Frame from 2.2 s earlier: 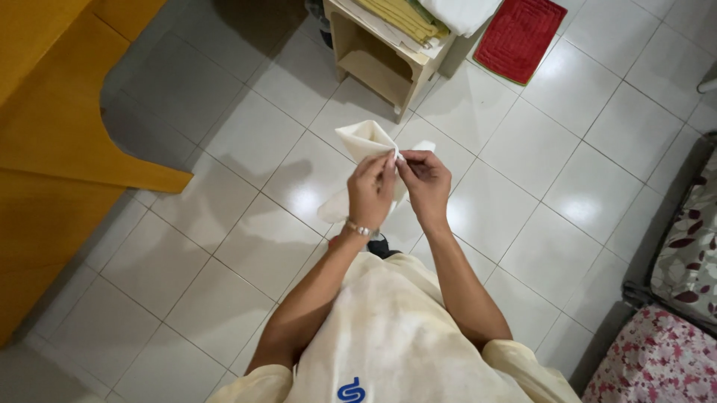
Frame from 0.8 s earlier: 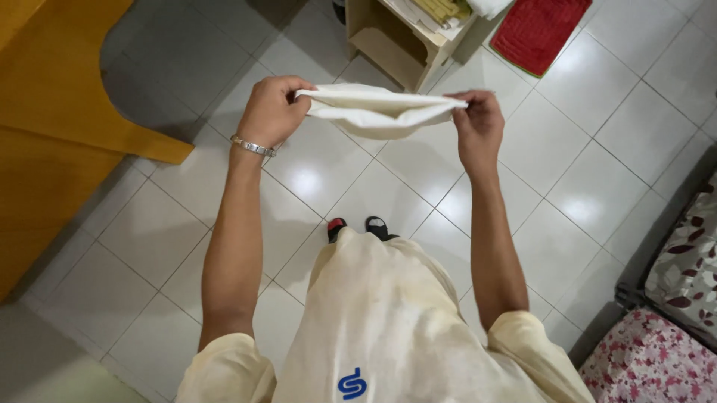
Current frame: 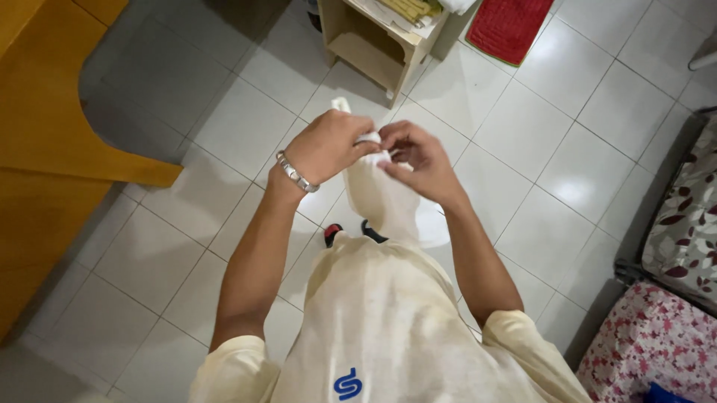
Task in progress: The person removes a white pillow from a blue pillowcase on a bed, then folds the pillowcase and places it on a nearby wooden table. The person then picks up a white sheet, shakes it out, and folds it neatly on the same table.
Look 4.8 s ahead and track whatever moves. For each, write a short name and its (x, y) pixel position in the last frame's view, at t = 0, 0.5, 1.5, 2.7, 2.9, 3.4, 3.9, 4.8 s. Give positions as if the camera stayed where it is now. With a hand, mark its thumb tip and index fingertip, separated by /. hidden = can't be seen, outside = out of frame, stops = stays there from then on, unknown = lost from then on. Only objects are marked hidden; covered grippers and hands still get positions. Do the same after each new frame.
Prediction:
white cloth sheet: (381, 188) (347, 170) (317, 145) (282, 141) (296, 135) (336, 96) (343, 186) (306, 179)
left hand: (374, 149)/(364, 142) (343, 134)/(347, 122) (262, 92)/(256, 81) (225, 89)/(228, 82) (193, 65)/(188, 64) (198, 56)/(200, 53) (284, 135)/(300, 131) (292, 107)/(288, 119)
right hand: (377, 165)/(386, 144) (363, 187)/(386, 166) (375, 185)/(376, 179) (343, 138)/(339, 134) (382, 125)/(380, 118) (453, 89)/(448, 87) (436, 222)/(423, 211) (331, 158)/(332, 97)

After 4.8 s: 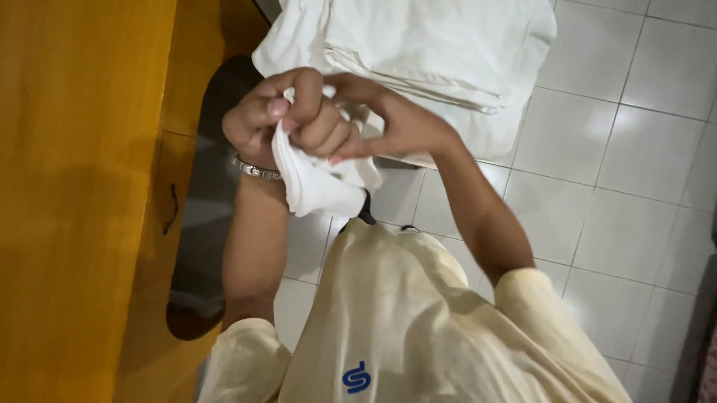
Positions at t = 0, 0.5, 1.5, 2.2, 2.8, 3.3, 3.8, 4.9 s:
white cloth sheet: (323, 179) (307, 155) (449, 94) (459, 81) (403, 109) (389, 139) (413, 136) (451, 129)
left hand: (286, 109)/(287, 123) (217, 123)/(205, 104) (381, 63)/(342, 42) (364, 2)/outside (311, 131)/(307, 125) (302, 107)/(304, 104) (372, 187)/(368, 163) (386, 211)/(389, 204)
right hand: (343, 161)/(329, 110) (369, 118)/(360, 115) outside (691, 26)/(701, 28) (520, 86)/(526, 80) (351, 113)/(345, 85) (422, 104)/(418, 95) (493, 157)/(504, 116)

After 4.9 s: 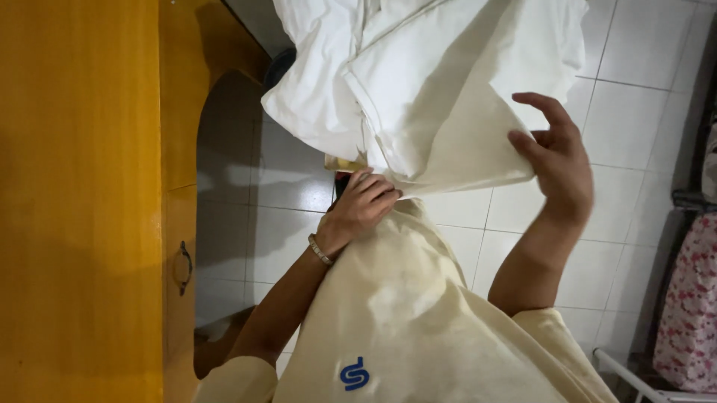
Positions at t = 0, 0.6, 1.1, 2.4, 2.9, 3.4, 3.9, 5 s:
white cloth sheet: (465, 112) (474, 131) (456, 79) (436, 40) (437, 27) (446, 52) (400, 46) (493, 30)
left hand: (397, 200)/(400, 193) (406, 164)/(394, 156) (457, 173)/(435, 124) (383, 116)/(400, 108) (439, 120)/(432, 109) (397, 79)/(372, 70) (316, 34)/(309, 32) (382, 94)/(377, 74)
right hand: (511, 138)/(522, 96) (594, 160)/(573, 163) (496, 70)/(482, 88) (548, 108)/(546, 100) (512, 97)/(511, 71) (534, 35)/(540, 25) (399, 105)/(402, 54) (395, 92)/(377, 31)

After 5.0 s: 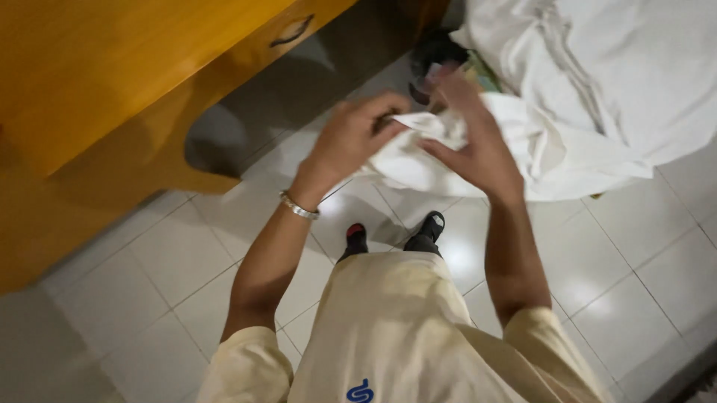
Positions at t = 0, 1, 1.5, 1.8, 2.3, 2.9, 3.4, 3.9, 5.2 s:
white cloth sheet: (521, 151) (343, 175) (366, 162) (411, 151) (437, 151) (407, 146) (387, 137) (398, 129) (359, 157)
left hand: (401, 130)/(408, 110) (342, 156)/(338, 161) (359, 161)/(354, 144) (357, 150)/(351, 131) (318, 157)/(312, 145) (295, 143)/(295, 120) (263, 125)/(264, 112) (271, 135)/(267, 114) (348, 163)/(344, 148)
right hand: (414, 138)/(435, 79) (394, 144)/(392, 141) (399, 135)/(391, 120) (460, 136)/(444, 92) (584, 89)/(596, 55) (556, 111)/(549, 104) (537, 96)/(520, 94) (537, 99)/(531, 81) (382, 106)/(382, 104)

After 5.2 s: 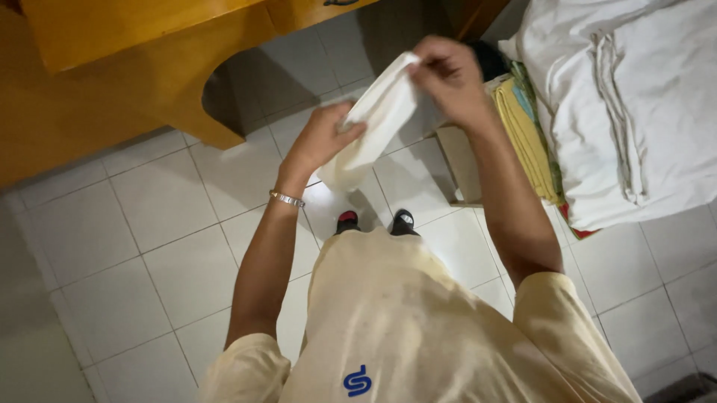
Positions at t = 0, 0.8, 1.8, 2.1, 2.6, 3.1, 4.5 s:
white cloth sheet: (375, 123) (436, 132) (382, 172) (380, 167) (401, 144) (427, 87) (452, 76)
left hand: (363, 129)/(362, 114) (324, 105)/(313, 116) (276, 167)/(301, 156) (248, 161)/(282, 144) (294, 137)/(317, 127) (305, 57)/(296, 42) outside
right hand: (411, 75)/(412, 73) (594, 100)/(608, 94) (460, 149)/(441, 146) (453, 165)/(445, 160) (508, 145)/(494, 126) (567, 81)/(581, 87) (607, 81)/(610, 82)

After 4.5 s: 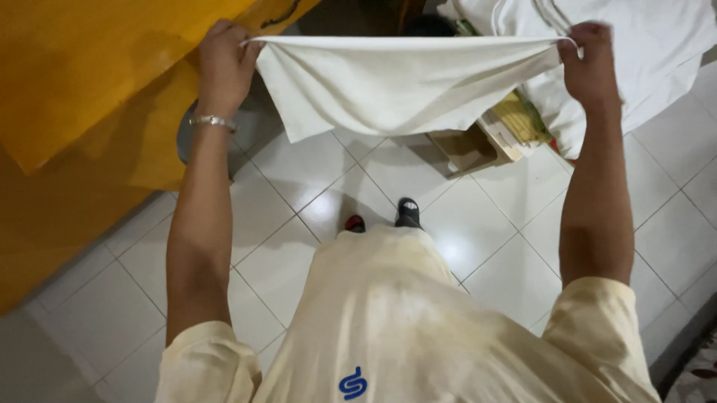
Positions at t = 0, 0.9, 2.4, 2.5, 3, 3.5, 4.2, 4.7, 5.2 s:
white cloth sheet: (403, 84) (395, 160) (426, 157) (430, 151) (426, 154) (442, 156) (407, 137) (351, 155) (328, 181)
left hand: (258, 43)/(254, 40) (334, 147)/(329, 138) (367, 173)/(366, 165) (366, 180)/(361, 171) (397, 159)/(395, 93) (444, 115)/(446, 100) (414, 94)/(419, 80) (329, 115)/(336, 115) (312, 125)/(320, 124)
right hand: (562, 43)/(566, 43) (456, 150)/(458, 159) (502, 130)/(505, 117) (506, 129)/(518, 103) (470, 124)/(462, 114) (452, 158)/(463, 147) (416, 183)/(436, 164) (424, 182)/(423, 176) (373, 255)/(363, 220)

